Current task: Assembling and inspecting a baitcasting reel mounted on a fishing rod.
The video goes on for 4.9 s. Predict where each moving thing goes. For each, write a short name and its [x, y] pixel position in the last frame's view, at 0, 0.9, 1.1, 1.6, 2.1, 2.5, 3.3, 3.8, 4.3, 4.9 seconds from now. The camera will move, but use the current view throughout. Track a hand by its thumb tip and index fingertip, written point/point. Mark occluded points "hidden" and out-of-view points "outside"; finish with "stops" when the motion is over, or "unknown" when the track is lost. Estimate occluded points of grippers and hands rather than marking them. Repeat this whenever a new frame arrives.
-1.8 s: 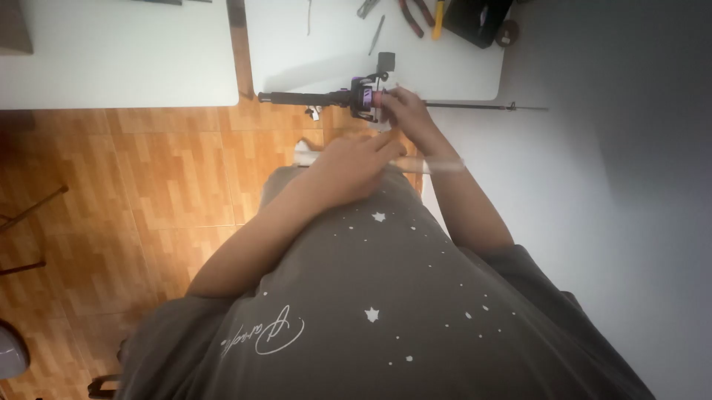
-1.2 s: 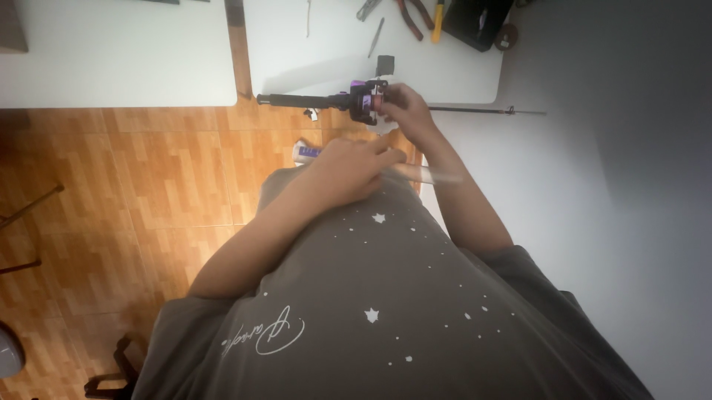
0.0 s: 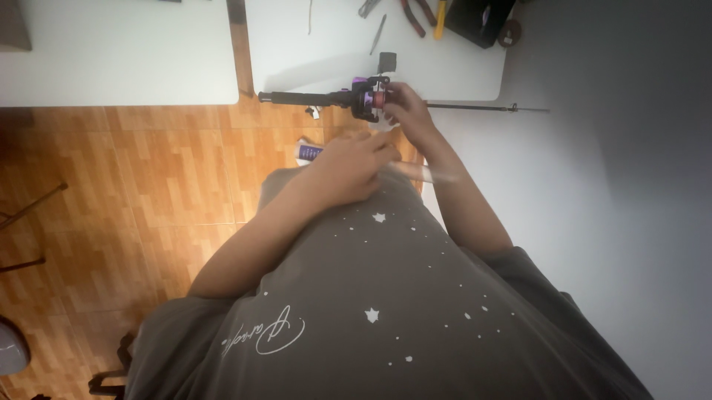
left hand: [373, 176]/[393, 159] [374, 172]/[400, 158] [371, 169]/[395, 159] [370, 179]/[395, 153] [374, 169]/[391, 158] [375, 173]/[387, 155] [376, 172]/[388, 156] [371, 169]/[395, 152] [374, 168]/[388, 157] [367, 167]/[396, 141]
right hand: [387, 104]/[384, 90] [388, 89]/[380, 95] [383, 96]/[380, 105] [386, 101]/[381, 87] [388, 95]/[380, 97] [390, 93]/[382, 103] [385, 98]/[380, 108] [386, 100]/[382, 106] [383, 100]/[380, 96] [386, 100]/[381, 107]

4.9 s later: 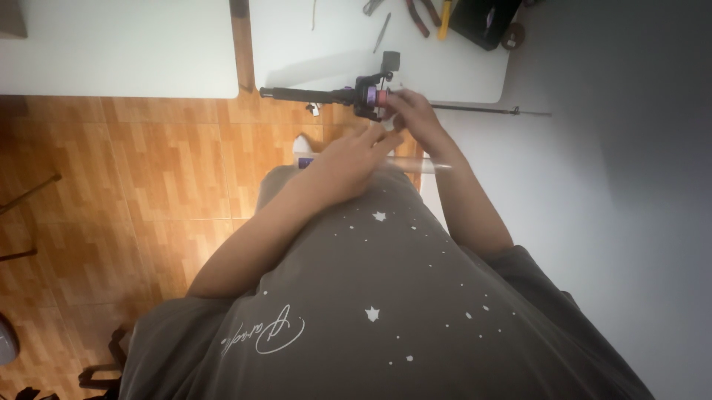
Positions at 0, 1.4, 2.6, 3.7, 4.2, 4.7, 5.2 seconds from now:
left hand: [370, 164]/[400, 139] [376, 170]/[397, 140] [377, 158]/[390, 151] [370, 165]/[389, 141] [369, 163]/[386, 148] [373, 167]/[388, 147] [373, 164]/[388, 142]
right hand: [389, 98]/[385, 105] [392, 85]/[388, 90] [392, 85]/[389, 90] [384, 104]/[392, 82] [392, 82]/[384, 106] [394, 84]/[384, 99] [385, 95]/[380, 116]

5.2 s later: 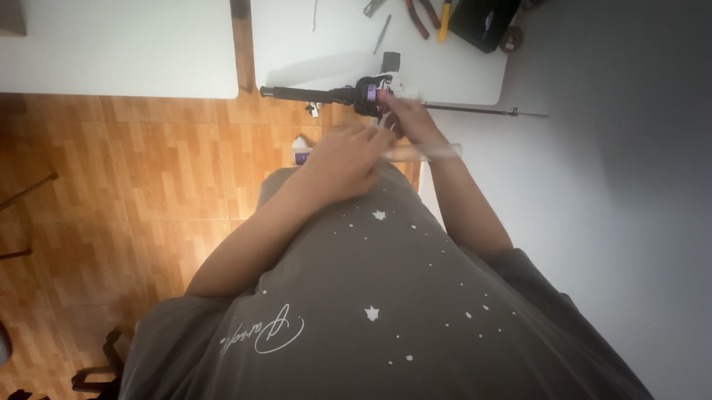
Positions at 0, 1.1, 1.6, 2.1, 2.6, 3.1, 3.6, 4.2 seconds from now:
left hand: [373, 164]/[388, 142] [369, 159]/[381, 139] [367, 153]/[387, 139] [365, 154]/[384, 140] [370, 146]/[378, 128] stops
right hand: [385, 95]/[380, 117] [390, 87]/[391, 101] [385, 103]/[381, 116] [385, 96]/[390, 83] [391, 97]/[388, 107] [385, 117]/[393, 113] [388, 99]/[389, 91] [384, 111]/[382, 118]

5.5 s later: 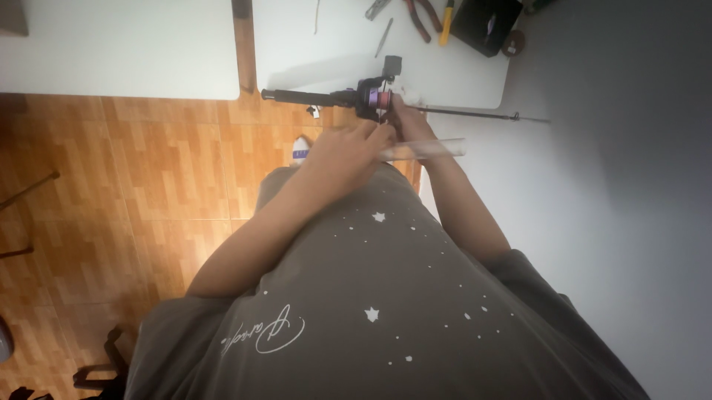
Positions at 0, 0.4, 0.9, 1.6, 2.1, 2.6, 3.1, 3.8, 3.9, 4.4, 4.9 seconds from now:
clear plastic tube with blue label: [379, 151] [381, 152] [382, 156] [383, 152] [384, 155] [383, 151] [382, 151] [382, 152] [382, 153] [387, 160] [389, 171]
left hand: [381, 151]/[382, 138] [378, 154]/[388, 138] [374, 160]/[388, 145] [379, 156]/[389, 140] [374, 160]/[391, 141] [377, 159]/[393, 135] [377, 157]/[390, 137] [370, 160]/[386, 143] [371, 162]/[391, 138] [375, 163]/[389, 156] [379, 175]/[392, 169]
right hand: [398, 96]/[379, 117] [386, 113]/[391, 119] [392, 89]/[391, 95] [389, 115]/[391, 117] [397, 93]/[394, 91] [399, 103]/[390, 116] [391, 113]/[385, 110] [391, 101]/[385, 102] [391, 101]/[384, 109] [393, 99]/[385, 114] [384, 105]/[379, 121]

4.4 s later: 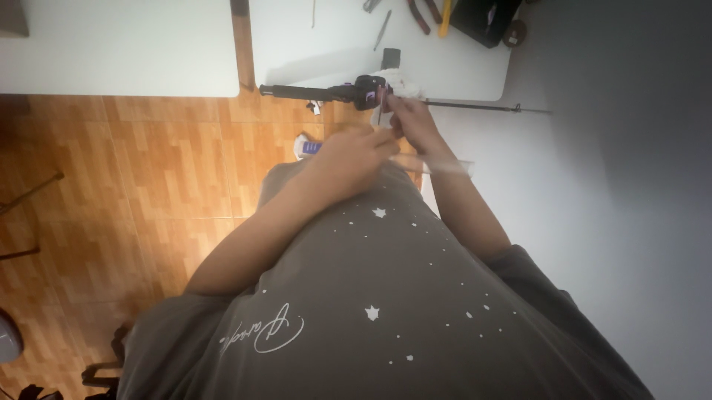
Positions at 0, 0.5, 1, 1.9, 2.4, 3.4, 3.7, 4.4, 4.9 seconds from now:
clear plastic tube with blue label: [386, 159] [388, 169] [386, 170] [356, 92] [358, 82] [361, 78] stops
left hand: [374, 162]/[388, 154] [378, 173]/[391, 167] [376, 175]/[388, 165] [368, 98]/[360, 77] [366, 106]/[350, 86] stops
right hand: [392, 97]/[385, 113] [383, 103]/[378, 119] [395, 109]/[385, 113] [390, 94]/[395, 98] [391, 75]/[393, 79] [403, 82]/[402, 89] [393, 83]/[397, 88] [393, 111]/[387, 116] [394, 106]/[387, 114]

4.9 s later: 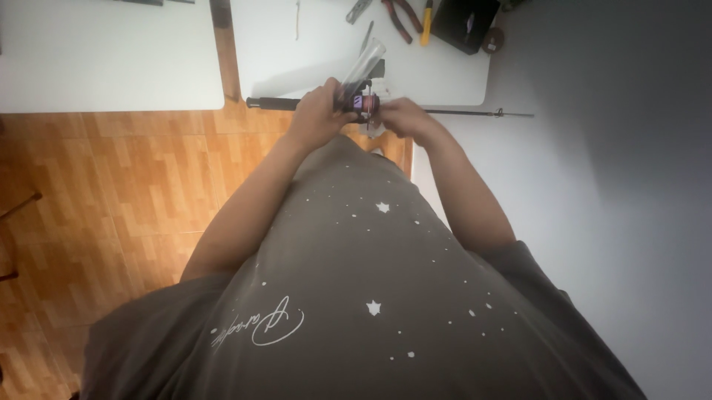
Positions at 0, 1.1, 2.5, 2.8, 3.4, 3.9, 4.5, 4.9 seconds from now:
black fishing rod with purple reel: [360, 104] [366, 106] [395, 83] [402, 75] [396, 63] [393, 68] [393, 70] [385, 70]
clear plastic tube with blue label: [349, 87] [351, 85] outside outside outside outside stops
left hand: [354, 116]/[337, 97] [358, 116]/[337, 98] [384, 90]/[377, 48] [387, 84]/[362, 41] [383, 81]/[356, 42] [380, 85]/[356, 45] [380, 76]/[359, 58] [374, 80]/[371, 49]
right hand: [379, 114]/[373, 122] [393, 107]/[393, 112] outside outside outside outside outside outside

